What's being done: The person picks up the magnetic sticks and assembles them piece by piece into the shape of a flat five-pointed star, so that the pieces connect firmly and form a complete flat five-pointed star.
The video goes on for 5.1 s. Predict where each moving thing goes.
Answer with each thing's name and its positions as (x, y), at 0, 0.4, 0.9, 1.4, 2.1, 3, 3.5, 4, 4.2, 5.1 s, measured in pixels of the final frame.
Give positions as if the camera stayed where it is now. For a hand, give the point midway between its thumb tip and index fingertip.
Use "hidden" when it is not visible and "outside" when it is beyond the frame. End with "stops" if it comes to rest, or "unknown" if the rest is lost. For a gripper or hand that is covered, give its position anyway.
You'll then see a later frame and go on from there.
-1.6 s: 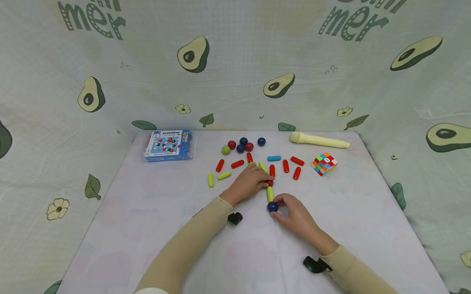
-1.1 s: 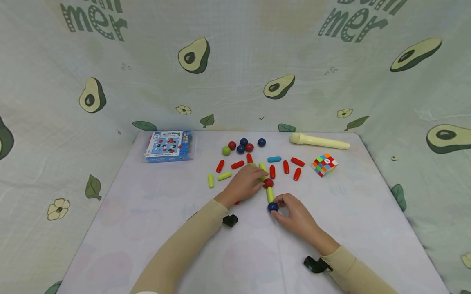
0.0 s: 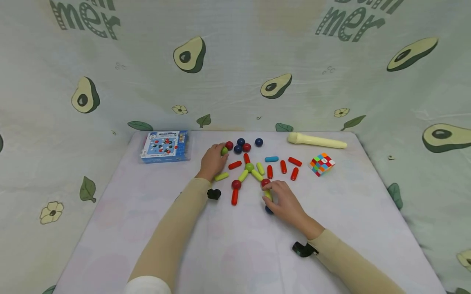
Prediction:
green magnetic ball: (224, 150) (223, 153) (225, 155) (224, 173) (224, 202) (229, 206) (229, 208) (235, 207) stops
left hand: (227, 149) (226, 152) (227, 155) (226, 175) (228, 207) (234, 205) (233, 211) (239, 210) stops
right hand: (264, 197) (258, 189) (242, 188) (236, 191) (235, 189) (238, 187) (267, 198) (266, 211) (278, 191) (297, 181)

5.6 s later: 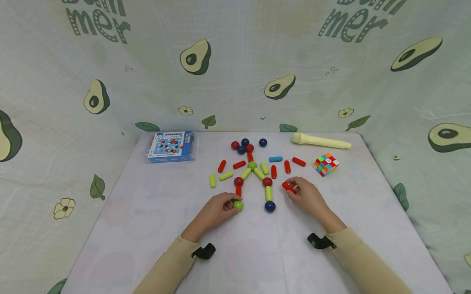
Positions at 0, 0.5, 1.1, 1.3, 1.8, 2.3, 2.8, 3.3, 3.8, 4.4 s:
red magnetic stick: (289, 188) (256, 206) (251, 208) (252, 209) (253, 209) (254, 209) (253, 212) stops
left hand: (241, 208) (242, 209) (243, 210) (243, 209) (253, 212) (254, 213) (244, 191) (241, 188) stops
right hand: (289, 190) (257, 210) (252, 212) (258, 209) (270, 211) (267, 213) (273, 194) (267, 189) stops

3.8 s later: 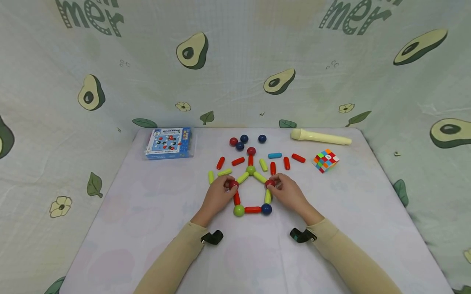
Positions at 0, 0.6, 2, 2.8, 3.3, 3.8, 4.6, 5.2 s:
magnetic stick and ball assembly: (252, 189) (251, 189) (251, 189) (249, 187) (248, 182) stops
red magnetic stick: (273, 168) (273, 168) (273, 168) (277, 174) (282, 187) (278, 195) (273, 197) (272, 199)
left hand: (237, 185) (236, 185) (240, 186) (267, 213) (266, 208) stops
right hand: (271, 185) (269, 187) (279, 174) (276, 176) (283, 190) (280, 199) (274, 201) (289, 172)

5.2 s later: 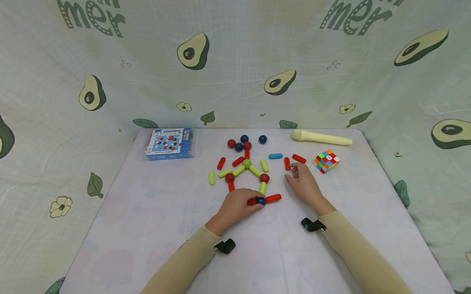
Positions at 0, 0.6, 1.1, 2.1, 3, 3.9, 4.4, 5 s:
red magnetic stick: (287, 163) (288, 171) (282, 184) (275, 184) stops
left hand: (265, 204) (265, 205) (265, 206) (265, 206) (265, 206) (271, 193) (270, 197) (271, 197)
right hand: (290, 172) (287, 172) (282, 186) (280, 198) (279, 204) (286, 176) (276, 147) (263, 142)

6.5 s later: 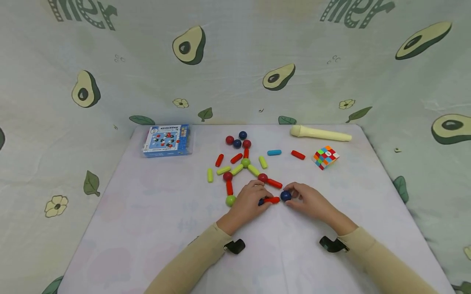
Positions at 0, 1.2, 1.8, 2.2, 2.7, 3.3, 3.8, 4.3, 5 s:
green magnetic ball: (230, 200) hidden hidden (231, 199) (229, 189) (224, 185) (221, 184) stops
red magnetic stick: hidden (245, 201) (245, 202) (241, 199) (236, 195) (230, 190) (226, 189) stops
red magnetic stick: (272, 200) (270, 199) (270, 199) (273, 200) (266, 203) (260, 207) (254, 208) stops
red magnetic stick: (274, 184) (274, 186) (273, 188) (276, 189) (273, 193) (266, 197) (262, 198) stops
dark blue magnetic ball: (286, 196) (284, 196) (283, 195) (286, 197) (280, 205) (271, 210) (265, 212) stops
lime green magnetic stick: (263, 162) (263, 162) (263, 162) (263, 162) (263, 162) (263, 162) (267, 163) (268, 179) (272, 185)
red magnetic stick: (246, 153) (246, 153) (246, 153) (250, 154) (263, 153) (265, 156) stops
red magnetic ball: (247, 144) (247, 144) (247, 144) (251, 144) (261, 145) stops
left hand: (275, 202) (277, 188) (276, 190) (276, 199) (264, 198) (266, 186) (263, 187) stops
right hand: (287, 199) (286, 199) (284, 198) (287, 200) (282, 209) (279, 197) (274, 168) (276, 181) (277, 188)

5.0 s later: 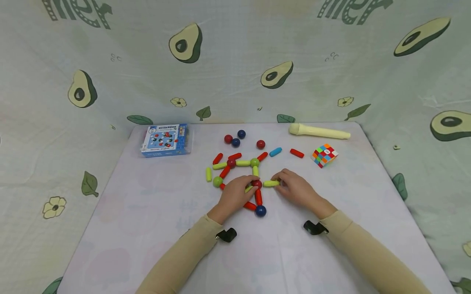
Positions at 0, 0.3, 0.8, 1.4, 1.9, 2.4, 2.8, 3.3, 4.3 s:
red magnetic stick: (250, 206) (249, 208) (242, 212) (237, 213) stops
red magnetic stick: (258, 197) (258, 199) (251, 206) (245, 208) stops
dark blue magnetic ball: (261, 211) (259, 213) (250, 218) (242, 218) stops
lime green magnetic stick: (271, 184) (269, 183) (265, 188) (262, 189) stops
light blue magnetic stick: (275, 151) (273, 151) (277, 157) (276, 159) (276, 164) (284, 159) (287, 160) (291, 160) hidden
red magnetic stick: (262, 157) (265, 158) (265, 163) (264, 164) (266, 166) (266, 166) (267, 167) (265, 174) (266, 175)
right hand: (276, 186) (272, 185) (269, 190) (273, 172) (271, 166) (281, 162) (270, 169) (268, 177) (262, 148)

